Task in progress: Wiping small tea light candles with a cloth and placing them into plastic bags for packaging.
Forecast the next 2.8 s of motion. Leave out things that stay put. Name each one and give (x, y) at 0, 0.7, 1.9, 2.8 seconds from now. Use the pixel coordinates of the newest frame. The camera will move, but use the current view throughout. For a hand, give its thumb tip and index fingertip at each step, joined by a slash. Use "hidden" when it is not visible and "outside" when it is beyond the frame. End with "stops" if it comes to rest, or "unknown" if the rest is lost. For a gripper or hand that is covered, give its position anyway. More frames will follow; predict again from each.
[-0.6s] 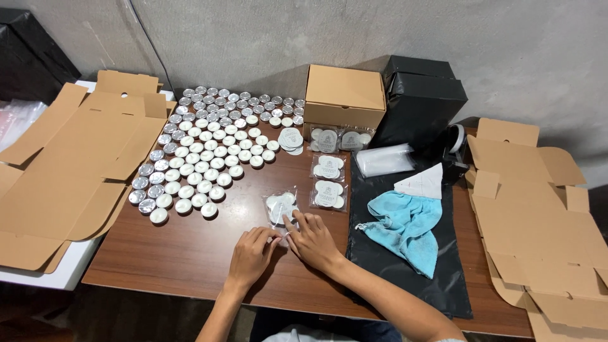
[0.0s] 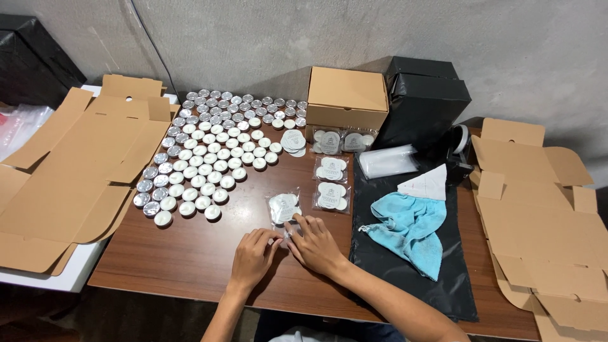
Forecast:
clear plastic bag of tea light candles with label: (284, 210) (284, 210) (273, 218) (273, 218)
left hand: (281, 242)/(280, 237) (281, 243)/(280, 237) (444, 155)/(460, 138) (438, 150)/(464, 135)
right hand: (286, 242)/(286, 222) (286, 244)/(286, 219) (460, 157)/(460, 167) (457, 161)/(458, 162)

